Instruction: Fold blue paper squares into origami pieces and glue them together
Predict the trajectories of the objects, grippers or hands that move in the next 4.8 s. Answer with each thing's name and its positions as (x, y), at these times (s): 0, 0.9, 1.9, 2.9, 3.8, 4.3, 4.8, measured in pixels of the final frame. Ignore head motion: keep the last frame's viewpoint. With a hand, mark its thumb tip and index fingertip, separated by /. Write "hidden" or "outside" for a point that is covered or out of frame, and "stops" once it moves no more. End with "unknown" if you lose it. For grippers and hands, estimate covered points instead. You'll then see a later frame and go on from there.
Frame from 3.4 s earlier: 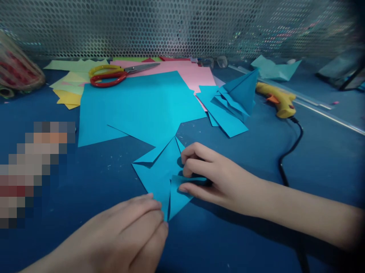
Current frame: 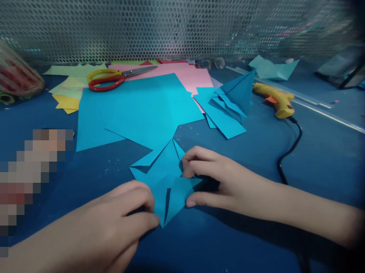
blue origami paper square: (167, 180) (167, 172) (166, 170) stops
right hand: (185, 202)/(186, 186) (198, 199)/(197, 202) (190, 181)/(203, 192) (189, 184)/(195, 188) (191, 183)/(206, 188) (193, 184)/(200, 179) (199, 210)/(187, 212)

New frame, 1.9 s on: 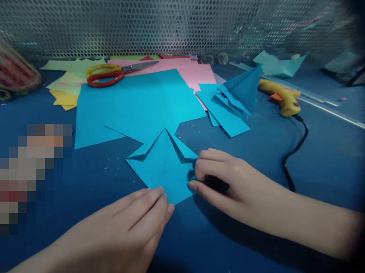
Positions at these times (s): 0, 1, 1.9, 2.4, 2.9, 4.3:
left hand: (149, 233)/(173, 212) (143, 220)/(176, 208) (153, 227)/(172, 215) (169, 258)/(188, 230) (171, 257)/(183, 235) (169, 257)/(180, 234)
right hand: (192, 181)/(206, 192) (191, 183)/(197, 188) (193, 182)/(209, 188) (195, 183)/(203, 179) (203, 211)/(189, 212) (200, 174)/(196, 187)

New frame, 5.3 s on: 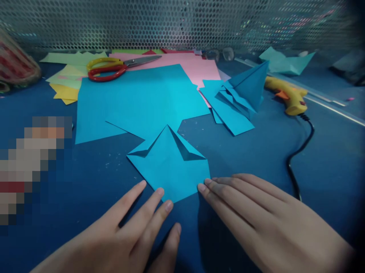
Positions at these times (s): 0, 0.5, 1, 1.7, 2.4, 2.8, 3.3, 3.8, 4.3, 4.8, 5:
blue origami paper square: (169, 165) (168, 165) (199, 187) (187, 214) (183, 221) (183, 221) (182, 215) (181, 216) stops
left hand: (160, 259)/(175, 232) (158, 248)/(176, 227) (162, 232)/(169, 215) (171, 260)/(162, 195) (155, 218)/(171, 190) (167, 231)/(168, 198) (172, 254)/(173, 188) (165, 248)/(171, 187) (169, 247)/(169, 186) (171, 251)/(168, 183) (170, 250)/(169, 179)
right hand: (222, 207)/(195, 194) (198, 205)/(177, 193) (193, 227)/(160, 221) (184, 209)/(179, 172) (190, 216)/(188, 197) (202, 182)/(220, 204) (198, 160)/(198, 165) (194, 167)/(182, 167) (197, 181)/(179, 174) (198, 186)/(178, 177) (198, 189)/(176, 178)

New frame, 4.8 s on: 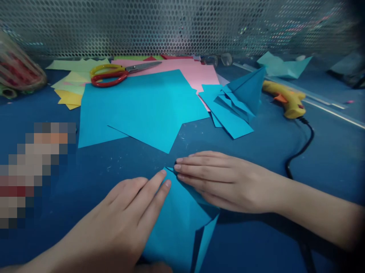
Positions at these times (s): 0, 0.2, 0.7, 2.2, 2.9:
left hand: (172, 255)/(169, 186) (171, 254)/(170, 183) (169, 252)/(172, 181) (165, 246)/(177, 176) (174, 243)/(175, 185)
right hand: (198, 189)/(179, 181) (198, 192)/(177, 182) (203, 190)/(182, 175) (207, 192)/(210, 203) (193, 191)/(179, 189)

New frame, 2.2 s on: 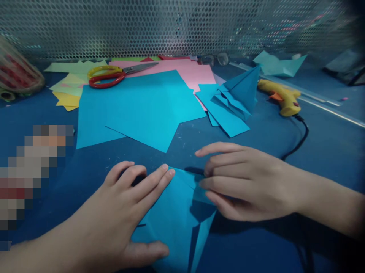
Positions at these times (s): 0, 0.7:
left hand: (163, 244)/(174, 175) (171, 241)/(172, 184)
right hand: (202, 190)/(206, 201) (190, 190)/(176, 188)

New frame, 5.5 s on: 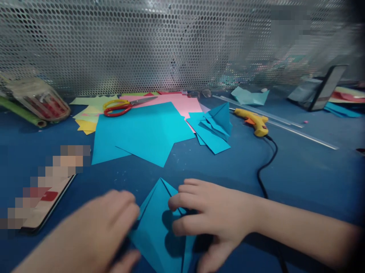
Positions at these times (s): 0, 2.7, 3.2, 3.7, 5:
blue origami paper square: (163, 227) (164, 216) (163, 198) (161, 199) (158, 200)
left hand: (127, 235)/(136, 213) (123, 235)/(147, 214) unknown
right hand: outside/(174, 233) (196, 216)/(182, 216) (186, 204)/(193, 209) (180, 197)/(192, 203) (176, 245)/(157, 208)

